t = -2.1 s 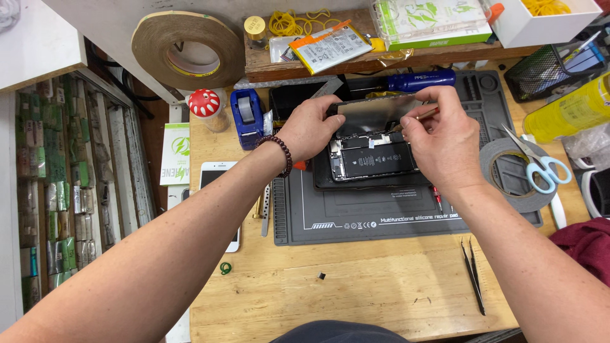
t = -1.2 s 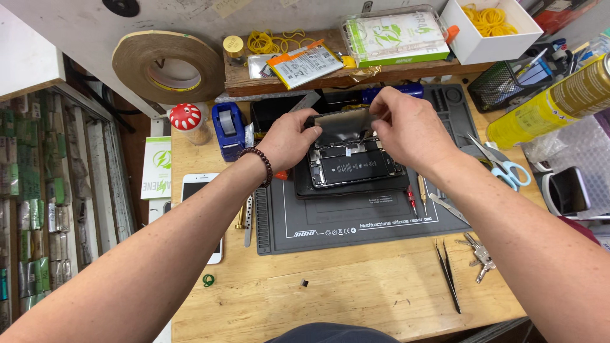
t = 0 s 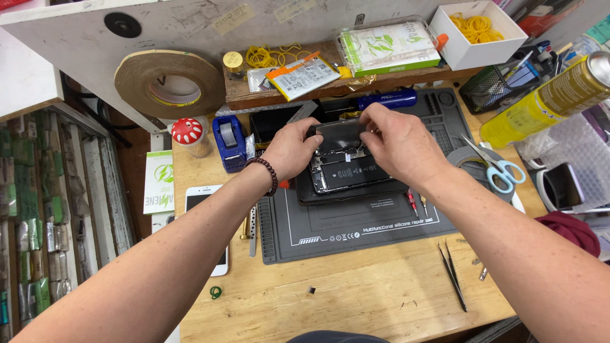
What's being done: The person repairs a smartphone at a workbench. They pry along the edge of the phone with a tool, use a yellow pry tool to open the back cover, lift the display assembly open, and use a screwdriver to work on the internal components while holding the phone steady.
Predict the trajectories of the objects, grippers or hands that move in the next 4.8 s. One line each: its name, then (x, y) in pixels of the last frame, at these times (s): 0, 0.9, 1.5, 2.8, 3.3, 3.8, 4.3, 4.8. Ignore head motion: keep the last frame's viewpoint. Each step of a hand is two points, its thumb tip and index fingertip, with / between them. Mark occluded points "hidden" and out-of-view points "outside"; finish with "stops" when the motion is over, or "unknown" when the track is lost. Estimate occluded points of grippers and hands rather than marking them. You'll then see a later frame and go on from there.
opened smartphone with raised display: (349, 164) (346, 163) (360, 161) (367, 162) (371, 161) stops
gold screwdriver with red cap: hidden (372, 135) (383, 132) (469, 111) (465, 115) (477, 125) (466, 119) (437, 164)
left hand: (321, 138)/(322, 131) (316, 134)/(310, 122) (329, 129)/(324, 123) (327, 131)/(321, 118) (331, 130)/(323, 118) (332, 130)/(323, 115) (330, 132)/(324, 119) (335, 127)/(328, 114)
right hand: (365, 137)/(369, 123) (373, 135)/(377, 123) (384, 128)/(384, 116) (470, 109)/(476, 109) (464, 118)/(453, 101) (463, 113)/(448, 100) (467, 118)/(457, 108) (436, 163)/(421, 153)

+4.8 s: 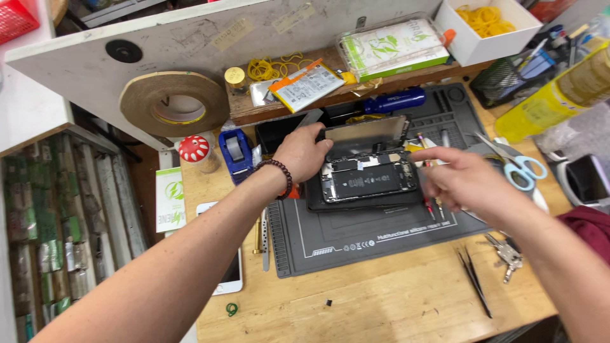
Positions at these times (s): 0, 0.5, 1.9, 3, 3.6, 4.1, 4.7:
gold screwdriver with red cap: (429, 171) (400, 167) (388, 172) (410, 161) (408, 175) (435, 219) (435, 219)
flat metal pry tool: (481, 219) (481, 219) (481, 219) (481, 219) (481, 219) (470, 211) (444, 163)
right hand: (427, 171)/(414, 161) (397, 175)/(388, 157) (385, 179)/(377, 167) (408, 169)/(400, 154) (406, 173)/(406, 165) (478, 219)/(485, 209) (452, 159)/(446, 158)

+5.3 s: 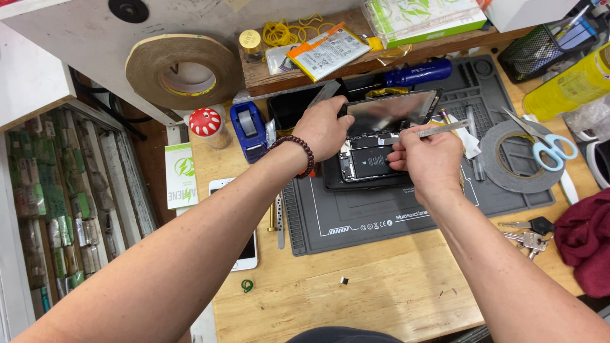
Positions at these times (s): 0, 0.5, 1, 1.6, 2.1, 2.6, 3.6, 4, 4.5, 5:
gold screwdriver with red cap: (445, 201) (445, 201) (445, 201) (445, 201) (445, 201) (445, 201) (445, 201) (445, 201) (458, 193) (498, 142)
gold precision screwdriver: (466, 181) (466, 181) (466, 181) (466, 181) (466, 181) (466, 181) (468, 127) (486, 163) (482, 160) (482, 160)
red precision screwdriver: (448, 185) (448, 185) (448, 185) (448, 185) (448, 185) (448, 185) (448, 185) (448, 185) (468, 161) (470, 163)
flat metal pry tool: (426, 132) (428, 128) (426, 128) (428, 131) (421, 129) (517, 169) hidden hidden (520, 158) (520, 158)
right hand: (402, 131)/(403, 134) (401, 131)/(402, 132) (398, 133)/(397, 134) (400, 133)/(399, 134) (394, 132)/(391, 136) (495, 172)/(503, 177) (447, 129)/(470, 97) (478, 157)/(496, 123) (457, 189)/(459, 175) (499, 137)/(483, 138)

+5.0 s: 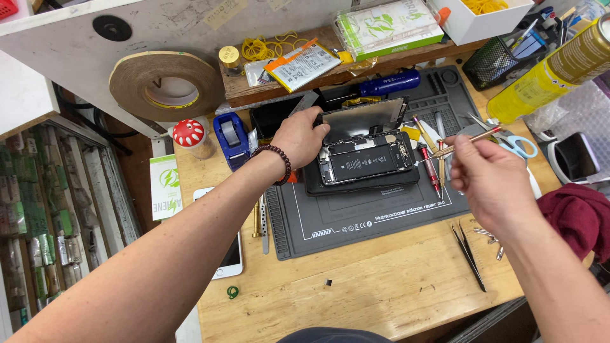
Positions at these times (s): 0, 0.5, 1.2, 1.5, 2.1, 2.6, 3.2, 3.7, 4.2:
gold screwdriver with red cap: (459, 145) (440, 153) (452, 161) (468, 167) (433, 170) (415, 116) (398, 105) (382, 109) hidden
black rectangular pad: (362, 187) (362, 187) (362, 187) (362, 187) (361, 173) (370, 175) stops
left hand: (327, 127)/(321, 120) (327, 126)/(323, 120) (327, 128)/(322, 120) (327, 128)/(322, 120) (333, 115)/(328, 110) (336, 114)/(331, 115) (343, 112)/(336, 110) stops
right hand: (462, 140)/(449, 142) (427, 157)/(427, 154) (444, 155)/(434, 161) (460, 156)/(444, 162) (427, 159)/(418, 168) (410, 114)/(429, 91) (389, 106)/(397, 83) (373, 114)/(386, 99) (373, 118)/(378, 108)

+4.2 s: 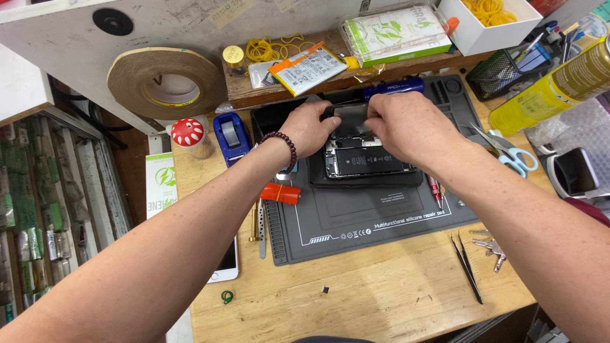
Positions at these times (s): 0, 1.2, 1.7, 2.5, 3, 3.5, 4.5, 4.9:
gold screwdriver with red cap: hidden (442, 117) (453, 107) hidden hidden (419, 134) (387, 135) (476, 133)
right hand: (369, 129)/(374, 119) (452, 122)/(449, 113) (454, 107)/(457, 106) (445, 110)/(430, 99) (450, 109)/(438, 99) (404, 148)/(407, 140) (377, 145)/(382, 140) (461, 129)/(466, 143)

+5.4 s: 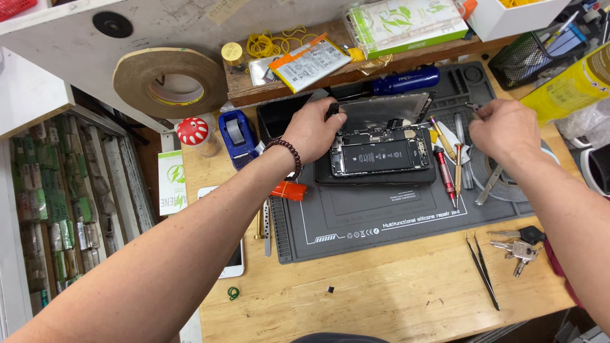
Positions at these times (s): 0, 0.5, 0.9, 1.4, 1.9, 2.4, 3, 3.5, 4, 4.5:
gold screwdriver with red cap: (482, 113) (472, 145) (481, 150) stops
flat metal pry tool: (489, 185) (489, 185) (489, 185) (489, 185) (489, 185) (489, 185) (489, 185) (485, 191) (492, 174) (469, 159)
left hand: (343, 117)/(341, 114) (343, 118)/(340, 116) (345, 112)/(337, 98) (347, 112)/(339, 97) (348, 112)/(340, 97) (349, 112)/(342, 98) (351, 114)/(347, 108) (346, 122)/(364, 100) (353, 186)/(371, 103) (348, 188)/(371, 100)
right hand: (478, 123)/(482, 114) (470, 140)/(475, 129) (385, 142)/(389, 131) (389, 142)/(385, 129) (391, 138)/(390, 137) (388, 138)/(393, 136) (401, 140)/(394, 132) (479, 184)/(496, 189) (482, 169)/(479, 169) (437, 156)/(431, 154)

